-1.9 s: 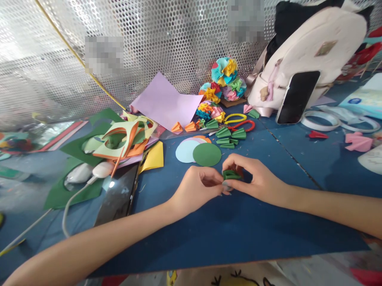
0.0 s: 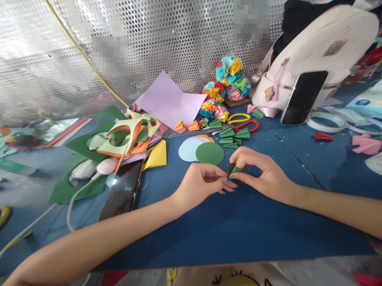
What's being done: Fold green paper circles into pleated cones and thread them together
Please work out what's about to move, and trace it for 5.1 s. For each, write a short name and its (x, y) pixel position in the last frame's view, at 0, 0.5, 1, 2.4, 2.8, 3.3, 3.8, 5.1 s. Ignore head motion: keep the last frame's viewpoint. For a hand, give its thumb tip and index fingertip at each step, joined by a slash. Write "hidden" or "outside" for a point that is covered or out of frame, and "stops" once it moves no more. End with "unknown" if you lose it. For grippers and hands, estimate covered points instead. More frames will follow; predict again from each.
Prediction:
folded green paper cone: (233, 170) (235, 172) (235, 186) (230, 183) (229, 203) (225, 192) stops
thin metal needle: hidden hidden hidden hidden hidden hidden (221, 163) (225, 177)
left hand: (232, 179)/(233, 182) (231, 185)/(231, 187) (231, 191)/(232, 194) (231, 186)/(230, 188) (224, 194)/(225, 201) (222, 180)/(221, 173) (213, 174)/(213, 165) (217, 177)/(219, 178)
right hand: (233, 173)/(244, 175) (230, 176)/(235, 170) (230, 178)/(245, 184) (232, 182)/(250, 185) (236, 168)/(231, 166) (234, 161)/(226, 155) (237, 166)/(227, 163) (231, 173)/(231, 173)

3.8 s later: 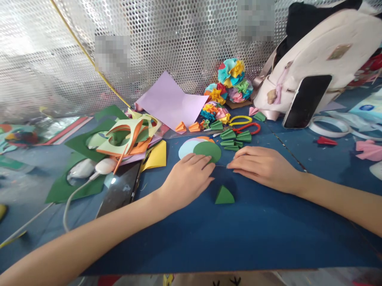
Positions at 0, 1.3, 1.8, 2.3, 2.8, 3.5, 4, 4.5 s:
thin metal needle: (221, 166) (226, 181) (226, 175) (229, 170) (229, 189) stops
left hand: (213, 177)/(213, 168) (218, 180)/(219, 181) (215, 178)/(218, 180) (217, 173)/(224, 173) (226, 194)/(224, 193) (225, 190)/(227, 197) (228, 194)/(226, 197) (224, 194)/(225, 201)
right hand: (238, 170)/(228, 166) (232, 176)/(232, 176) (236, 167)/(236, 169) (243, 166)/(237, 168) (240, 184)/(234, 187) (238, 185)/(235, 189) (238, 188)/(234, 192) (235, 188)/(232, 191)

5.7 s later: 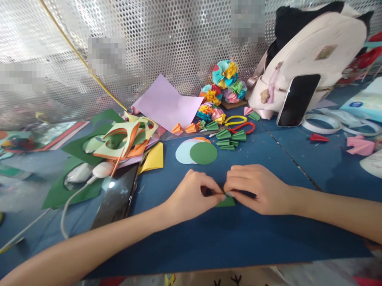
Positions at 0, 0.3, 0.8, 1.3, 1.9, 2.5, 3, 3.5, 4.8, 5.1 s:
folded green paper cone: (226, 201) (226, 201) (226, 200) (226, 199) (222, 195) (216, 193) (219, 195) stops
left hand: (223, 197)/(222, 203) (224, 201)/(220, 204) (224, 197)/(222, 203) (225, 200)/(219, 202) (221, 225)/(220, 199) (219, 220)/(216, 204) (213, 213)/(212, 206) (213, 209)/(216, 203) (212, 208)/(217, 205) (214, 212)/(219, 206)
right hand: (230, 192)/(232, 197) (229, 197)/(232, 200) (229, 192)/(231, 198) (230, 194)/(231, 200) (225, 190)/(231, 193) (235, 210)/(218, 198) (245, 215)/(224, 210) (248, 220)/(227, 211) (240, 210)/(226, 211) (245, 214)/(229, 214)

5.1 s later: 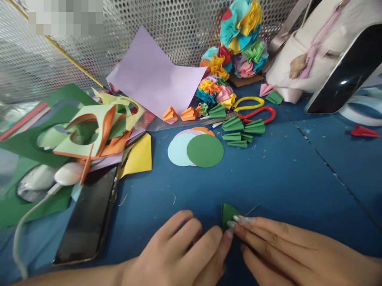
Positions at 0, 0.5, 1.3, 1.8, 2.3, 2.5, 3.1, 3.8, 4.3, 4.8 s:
folded green paper cone: (229, 215) (230, 221) (235, 220) (238, 221) (232, 216) (236, 219) (235, 221) (238, 233) (239, 230) (239, 228)
thin metal needle: (251, 211) (255, 209) (261, 206) (247, 210) (238, 206) (239, 208) (240, 213) (241, 219) (243, 221) (251, 218)
left hand: (222, 254)/(228, 239) (221, 263)/(229, 251) (231, 223)/(238, 212) (232, 217)/(237, 210) (226, 209)/(231, 209) (232, 210)/(233, 214) (234, 211)/(230, 217) (230, 220)/(228, 232) (237, 219)/(228, 227) (236, 216)/(229, 222)
right hand: (270, 263)/(242, 251) (269, 262)/(239, 246) (288, 205)/(277, 201) (261, 209)/(252, 207) (253, 204)/(244, 206) (254, 206)/(246, 207) (256, 214)/(246, 215) (251, 215)/(245, 215) (254, 219)/(246, 220) (246, 221)/(243, 220)

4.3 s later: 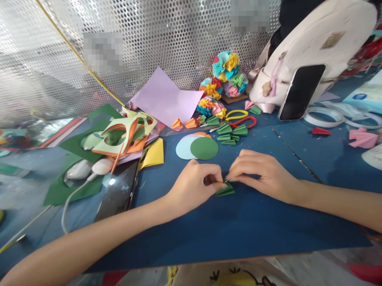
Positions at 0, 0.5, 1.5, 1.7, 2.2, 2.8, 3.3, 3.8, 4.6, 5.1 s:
folded green paper cone: (226, 189) (226, 189) (228, 184) (228, 183) (227, 183) (226, 183) (225, 181) (224, 178) stops
thin metal needle: (227, 180) (233, 181) hidden hidden hidden hidden hidden hidden (211, 181) (211, 181)
left hand: (225, 185)/(219, 189) (225, 184)/(220, 187) (224, 187)/(226, 189) (222, 183)/(226, 186) (219, 184)/(223, 188) (219, 185)/(222, 188) (218, 183)/(222, 182) (222, 206)/(220, 182) (220, 208)/(219, 193) (220, 208)/(220, 190)
right hand: (234, 178)/(230, 182) (230, 183)/(229, 185) (234, 181)/(233, 187) (235, 178)/(233, 184) (234, 180)/(234, 182) (231, 178)/(232, 181) (229, 176)/(230, 178) (229, 173)/(232, 175) (241, 182)/(225, 184) (241, 185)/(225, 188)

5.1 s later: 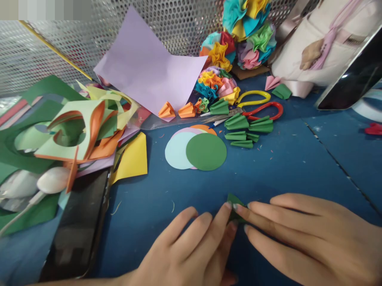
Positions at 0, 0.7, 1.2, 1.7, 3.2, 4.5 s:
folded green paper cone: (236, 208) (235, 207) (235, 207) (234, 208) (248, 221) (253, 265)
thin metal needle: (219, 217) (219, 217) (219, 217) (219, 217) (263, 208) (285, 230)
left hand: (234, 269)/(232, 228) (232, 266)/(232, 226) (231, 268)/(233, 228) (232, 264)/(232, 232) (239, 244)/(248, 222) (245, 270)/(248, 248)
right hand: (281, 251)/(243, 234) (285, 254)/(250, 243) (284, 239)/(264, 246) (272, 229)/(249, 223) (281, 202)/(276, 204) (303, 206)/(299, 208)

